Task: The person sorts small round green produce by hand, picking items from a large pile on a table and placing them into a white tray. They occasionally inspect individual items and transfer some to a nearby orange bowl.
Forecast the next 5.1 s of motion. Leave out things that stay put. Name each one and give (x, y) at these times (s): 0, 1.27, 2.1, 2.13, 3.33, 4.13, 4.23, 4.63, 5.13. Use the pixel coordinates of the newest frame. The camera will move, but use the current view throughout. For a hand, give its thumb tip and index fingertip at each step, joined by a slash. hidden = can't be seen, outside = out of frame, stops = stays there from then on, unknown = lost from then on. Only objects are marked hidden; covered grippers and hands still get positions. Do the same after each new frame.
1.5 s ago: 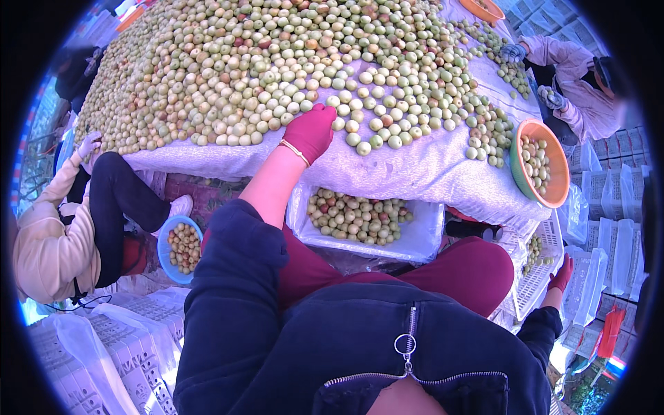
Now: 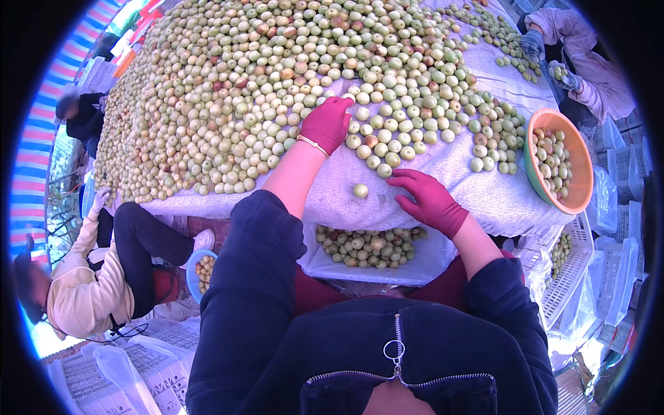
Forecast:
pale green round fruit: hidden hidden (402, 116) (404, 117) (363, 180) (541, 202) (572, 230) hidden hidden
left hand: (351, 117)/(352, 102) (396, 137)/(401, 120) (407, 130)/(410, 114) (408, 131)/(411, 113) (376, 183)/(381, 178) (346, 206)/(362, 180) (346, 211)/(362, 189) (350, 208)/(360, 198) (346, 215)/(357, 199)
right hand: (399, 199)/(391, 183) (414, 160)/(410, 137) (409, 174)/(402, 154) (409, 172)/(404, 153) (394, 187)/(377, 173) (543, 193)/(535, 178) (574, 220)/(571, 207) (511, 184)/(514, 162) (368, 193)/(352, 171)

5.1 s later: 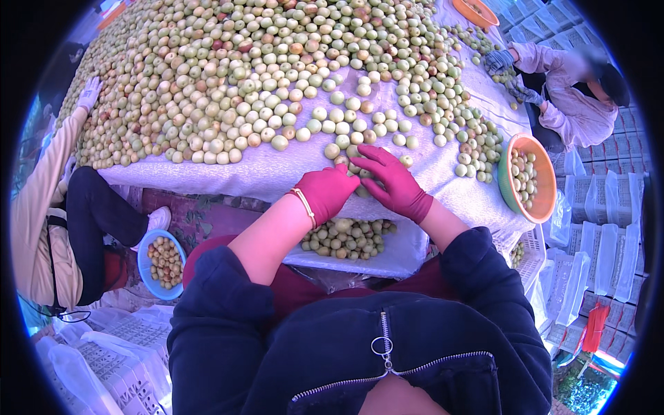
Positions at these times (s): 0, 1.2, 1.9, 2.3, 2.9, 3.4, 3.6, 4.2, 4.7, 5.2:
left hand: (337, 201)/(349, 186) (340, 204)/(344, 188) (338, 204)/(345, 187) (327, 186)/(334, 153) (323, 201)/(337, 167) (291, 172)/(290, 143) (291, 171)/(290, 135) (306, 170)/(302, 139) (325, 189)/(330, 173) (337, 205)/(347, 195)
right hand: (363, 181)/(352, 157) (384, 102)/(359, 99) (538, 169)/(526, 153) (384, 137)/(391, 114) (283, 115)/(277, 90) (348, 131)/(336, 109) (341, 110)/(339, 87) (371, 158)/(369, 135) (375, 197)/(365, 178) (275, 113)/(268, 89)

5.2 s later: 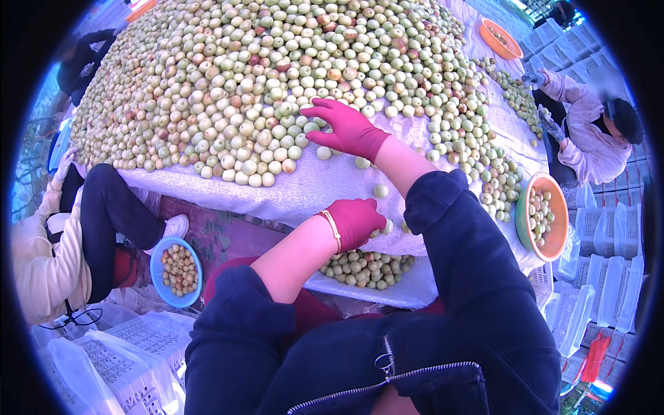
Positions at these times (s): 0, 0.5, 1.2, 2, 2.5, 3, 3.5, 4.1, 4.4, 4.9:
pale green round fruit: hidden hidden hidden hidden hidden hidden hidden (386, 118) (387, 120) (371, 130)
left hand: (365, 238)/(375, 229) (352, 223)/(357, 212) (355, 203)/(362, 181) (365, 215)/(382, 182) (344, 87)/(337, 65) (368, 147)/(378, 128) (392, 189)/(410, 167) (376, 163)/(388, 145) (381, 126)/(390, 117) (375, 118)/(373, 124)
right hand: (311, 141)/(305, 115) (360, 144)/(350, 130) (349, 101)/(357, 82) (424, 213)/(430, 180) (422, 208)/(426, 180) (423, 207)/(425, 179) stops

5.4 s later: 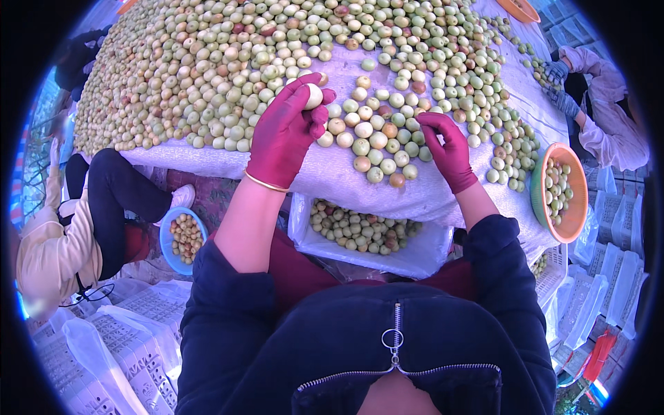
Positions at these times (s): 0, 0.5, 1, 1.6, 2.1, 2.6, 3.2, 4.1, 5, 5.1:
pale green round fruit: (311, 96) (302, 107) (308, 120) (390, 112) (514, 143) hidden hidden hidden hidden hidden
pale green round fruit: hidden (397, 117) (413, 126) (407, 130) (513, 159) hidden hidden hidden hidden hidden
pale green round fruit: hidden hidden hidden hidden (341, 134) (351, 125) (337, 104) (365, 152) hidden hidden
yellowish round fruit: hidden hidden hidden hidden hidden (383, 145) (416, 140) hidden hidden hidden
left hand: (304, 88)/(318, 78) (303, 83)/(327, 82) (309, 83)/(335, 73) (358, 108)/(363, 87) (360, 106)/(373, 97) (355, 109)/(366, 97) (356, 104)/(353, 87) (369, 160)/(377, 142) (352, 165)/(367, 152) (354, 166)/(369, 153)
right hand: (424, 132)/(419, 122) (391, 130)/(385, 111) (397, 115)/(394, 111) (398, 104)/(379, 110) (524, 147)/(510, 135) (476, 146)/(471, 128) (411, 148)/(409, 120) (474, 166)/(476, 146) (377, 181)/(376, 150) (405, 179)/(404, 149)

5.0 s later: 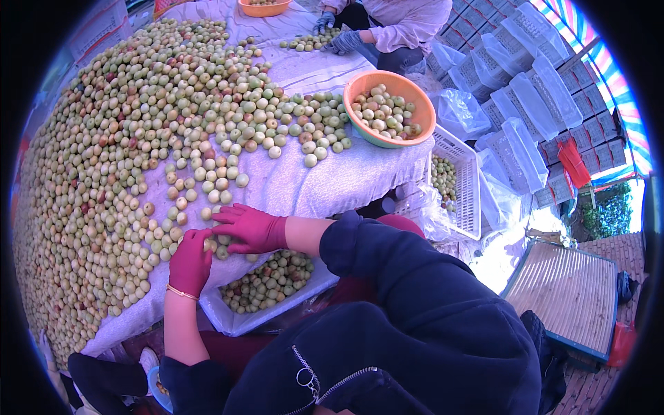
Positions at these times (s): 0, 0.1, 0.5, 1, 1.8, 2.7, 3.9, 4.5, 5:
green round fruit: hidden hidden hidden hidden (322, 150) (472, 158) hidden hidden hidden
left hand: (208, 251)/(208, 234) (210, 250)/(210, 233) (214, 249)/(214, 232) (214, 252)/(213, 231) (226, 256)/(225, 231) (216, 247)/(209, 241) (205, 221)/(197, 198) (194, 175)/(189, 160) (204, 147)/(196, 132)
right hand: (231, 247)/(212, 228) (245, 229)/(226, 210) (378, 108)/(372, 97) (400, 116)/(400, 106) (315, 167)/(310, 139) (470, 152)/(461, 150) (271, 199)/(263, 186) (268, 200)/(258, 190) (268, 200)/(257, 191)

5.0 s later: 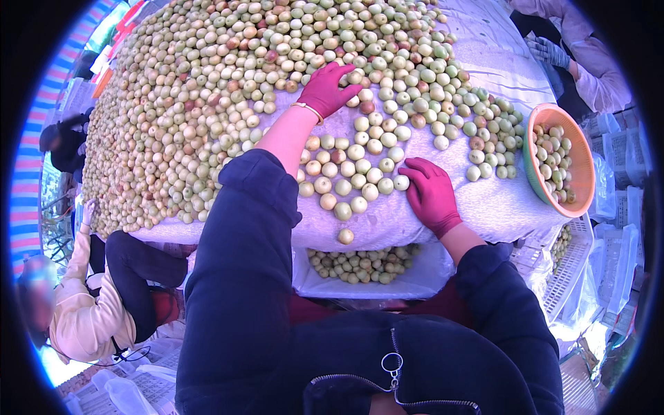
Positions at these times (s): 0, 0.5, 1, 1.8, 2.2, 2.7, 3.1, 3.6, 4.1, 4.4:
yellow-green round fruit: hidden hidden (359, 139) (414, 176) (418, 177) (419, 176) (411, 219) hidden hidden hidden
left hand: (360, 93)/(354, 73) (362, 97)/(364, 91) (367, 148)/(366, 136) (374, 97)/(358, 74) (390, 175)/(398, 142) (310, 208)/(302, 178) (328, 234)/(337, 210) (333, 209)/(342, 190) (330, 179)/(333, 162) (328, 134)/(333, 121)
right hand: (410, 187)/(403, 172) (410, 186)/(404, 171) (409, 184)/(404, 168) (406, 184)/(410, 166) (410, 181)/(413, 166) (412, 183)/(402, 161) (408, 229)/(390, 214) (412, 202)/(388, 182) (400, 223)/(371, 211) (397, 222)/(371, 209)

